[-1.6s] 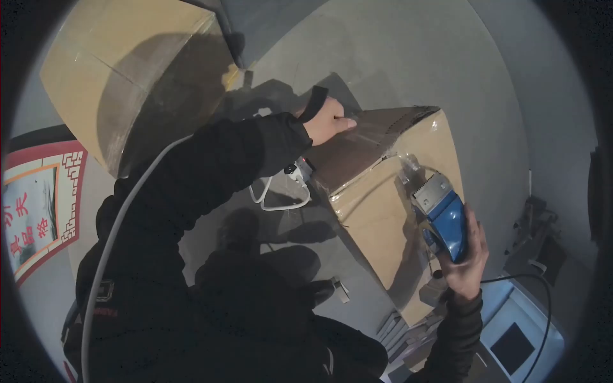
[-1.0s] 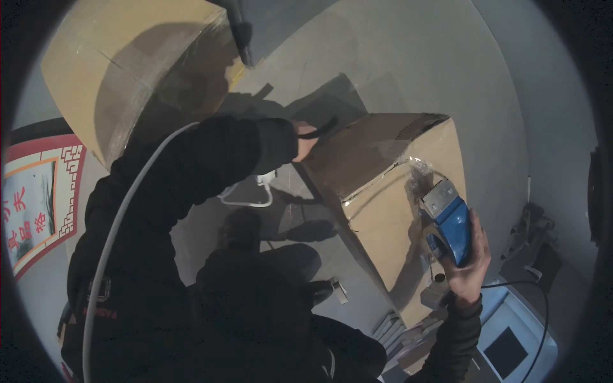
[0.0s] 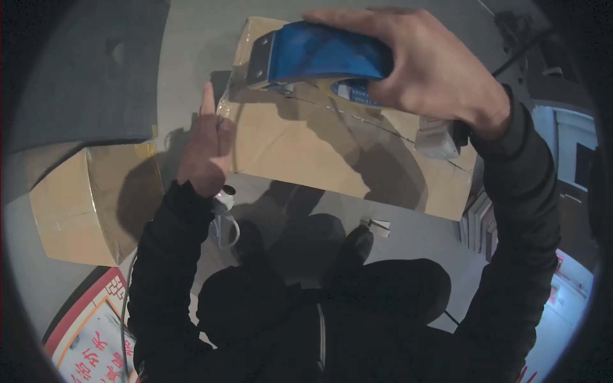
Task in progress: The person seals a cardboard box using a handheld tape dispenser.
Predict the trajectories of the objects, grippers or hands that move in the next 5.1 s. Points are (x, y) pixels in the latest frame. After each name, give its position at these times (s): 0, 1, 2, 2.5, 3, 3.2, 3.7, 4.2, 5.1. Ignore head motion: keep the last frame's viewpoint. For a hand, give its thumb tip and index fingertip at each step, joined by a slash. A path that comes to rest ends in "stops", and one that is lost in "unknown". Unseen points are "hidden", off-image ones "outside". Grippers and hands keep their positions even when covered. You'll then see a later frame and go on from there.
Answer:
long brown cardboard box: (345, 129) (353, 124) (386, 140) (406, 152) (415, 143) (409, 127) (397, 139) (347, 117) (348, 130)
blue tape dispenser with tape roll: (321, 59) (494, 196) (467, 188) (434, 186) (453, 186) (448, 187) (470, 190) (459, 185) (497, 190)
left hand: (234, 126)/(206, 87) (255, 113)/(229, 75) (426, 213)/(445, 169) (441, 215)/(447, 180) (455, 215)/(458, 191) (454, 212)/(444, 188) (432, 176)/(444, 145) (313, 104)/(286, 57) (232, 106)/(225, 76)
right hand: (377, 78)/(349, 12) (496, 210)/(506, 186) (464, 197)/(477, 177) (433, 196)/(443, 178) (458, 191)/(457, 173) (454, 190)/(447, 170) (466, 195)/(467, 193) (455, 190)/(455, 192) (494, 202)/(504, 190)

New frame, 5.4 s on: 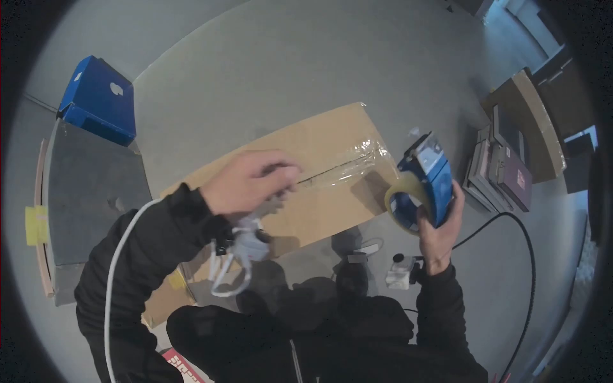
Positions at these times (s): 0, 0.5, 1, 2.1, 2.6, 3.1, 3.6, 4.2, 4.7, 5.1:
long brown cardboard box: (295, 185) (295, 185) (295, 185) (295, 185) (295, 185) (321, 181) (321, 187) (305, 165) (294, 156) (299, 160)
blue tape dispenser with tape roll: (421, 187) (431, 192) (433, 183) (416, 231) (404, 237) (411, 229) (403, 239) (402, 188) (410, 179) (413, 199)
left hand: (292, 170)/(294, 175) (422, 150)/(406, 163) (417, 140)/(414, 143) (349, 91)/(332, 86) (339, 112)/(326, 113) (347, 107)/(349, 115) (347, 135)/(350, 110) (356, 182)/(378, 156) (346, 172)/(370, 148) (342, 168)/(370, 149)
right hand: (423, 208)/(449, 176) (420, 218)/(453, 189) (425, 221)/(459, 184) (405, 264)/(426, 240) (397, 257)/(422, 229) (411, 253)/(435, 231) (399, 256)/(422, 236) (399, 215)/(419, 186) (417, 209)/(428, 175) (414, 220)/(426, 194)

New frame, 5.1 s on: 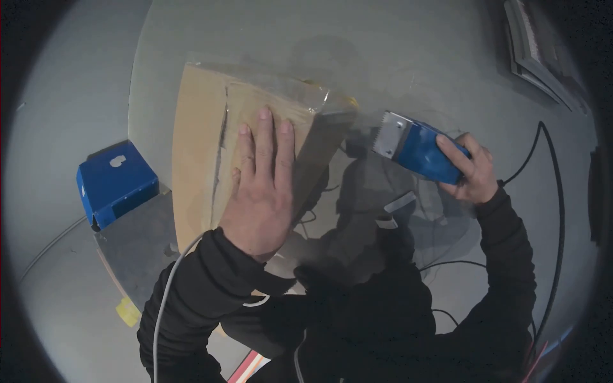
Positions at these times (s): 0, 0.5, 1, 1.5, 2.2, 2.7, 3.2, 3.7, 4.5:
long brown cardboard box: (247, 163) (251, 176) (248, 177) (250, 173) (251, 168) (205, 209) (250, 172) (249, 179) (243, 163)
blue tape dispenser with tape roll: (421, 148) (386, 136) (446, 105) (360, 62) (385, 106) (276, 84) (331, 84) (387, 93) (398, 82)
left hand: (267, 179)/(289, 127) (307, 167)/(327, 121) (322, 169)/(327, 127) (339, 202)/(331, 124) (290, 182)/(309, 125) (235, 221)/(250, 188) (297, 183)/(314, 135) (302, 210)/(318, 168) (211, 77)/(200, 95)
right hand: (434, 180)/(440, 138) (414, 164)/(385, 110) (447, 113)/(457, 75) (377, 58)/(373, 38) (392, 116)/(416, 90) (283, 74)/(281, 50) (350, 85)/(343, 65) (398, 97)/(400, 87) (410, 81)/(417, 76)

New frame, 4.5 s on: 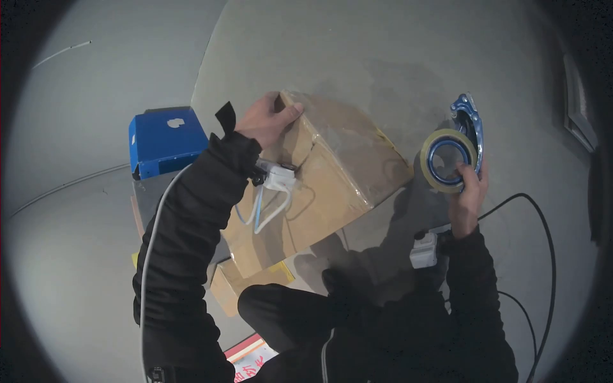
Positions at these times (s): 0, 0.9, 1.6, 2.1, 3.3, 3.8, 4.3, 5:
long brown cardboard box: (308, 180) (304, 176) (305, 178) (307, 181) (293, 144) (351, 133) (360, 116) (360, 116)
blue tape dispenser with tape roll: (454, 149) (454, 145) (455, 146) (454, 148) (466, 149) (479, 142) (459, 204) (408, 283)
left hand: (301, 100)/(285, 108) (277, 106)/(291, 83) (292, 82)/(286, 89) (318, 108)/(301, 80) (298, 220)/(284, 192) (389, 242)/(366, 224) (407, 253)/(404, 230) (336, 285)/(344, 283)
right hand: (464, 155)/(472, 146) (463, 151)/(473, 141) (463, 151)/(474, 141) (464, 153)/(477, 142) (477, 158)/(480, 133) (493, 147)/(489, 140) (483, 224)/(465, 165) (447, 296)/(414, 280)

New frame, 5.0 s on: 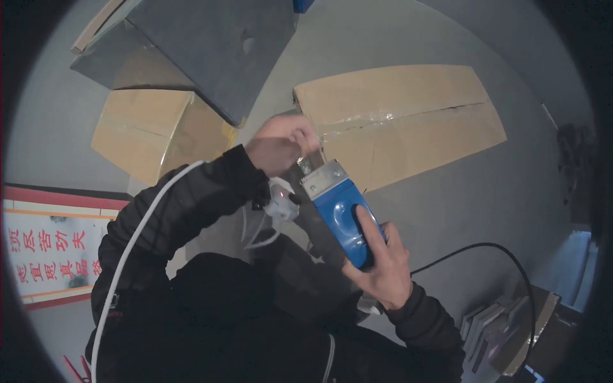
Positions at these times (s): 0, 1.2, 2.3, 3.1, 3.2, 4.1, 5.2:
long brown cardboard box: (397, 120) (397, 120) (397, 120) (385, 128) (388, 127) (380, 133) (354, 93)
blue tape dispenser with tape roll: (343, 213) (339, 183) (338, 194) (363, 281) (361, 281) (371, 240) (375, 212)
left hand: (303, 136)/(304, 146) (296, 69)/(286, 73) (318, 87)/(313, 65) (319, 89)/(319, 70) (317, 89)/(321, 65) (338, 198)/(345, 173) (254, 122)/(260, 106)
right hand: (344, 263)/(365, 214) (326, 233)/(351, 177) (328, 242)/(348, 188) (352, 317)/(369, 278) (351, 318)/(368, 278) (369, 256)/(376, 236) (373, 240)/(393, 199)

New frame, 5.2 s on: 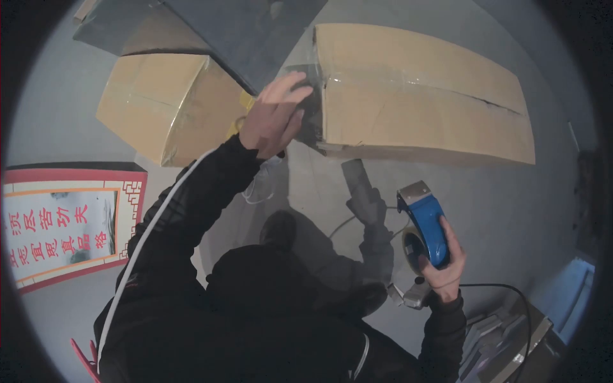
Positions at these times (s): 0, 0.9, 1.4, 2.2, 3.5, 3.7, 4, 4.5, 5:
blue tape dispenser with tape roll: (423, 228) (417, 81) (422, 94) (421, 95) (420, 95) (421, 98) (419, 98) (422, 99) (431, 103)
left hand: (301, 110)/(312, 93) (297, 92)/(307, 52) (315, 31)/(311, 19) (301, 75)/(318, 46) (284, 93)/(297, 58) (292, 115)/(298, 115) (308, 103)/(313, 97) (291, 185)/(295, 187) (290, 136)/(294, 147)
right hand: (420, 258)/(441, 216) (427, 92)/(468, 76) (433, 112)/(466, 88) (433, 116)/(466, 90) (435, 114)/(465, 89) (435, 115)/(464, 92) (434, 116)/(461, 91) (438, 119)/(463, 90) (444, 126)/(466, 96)

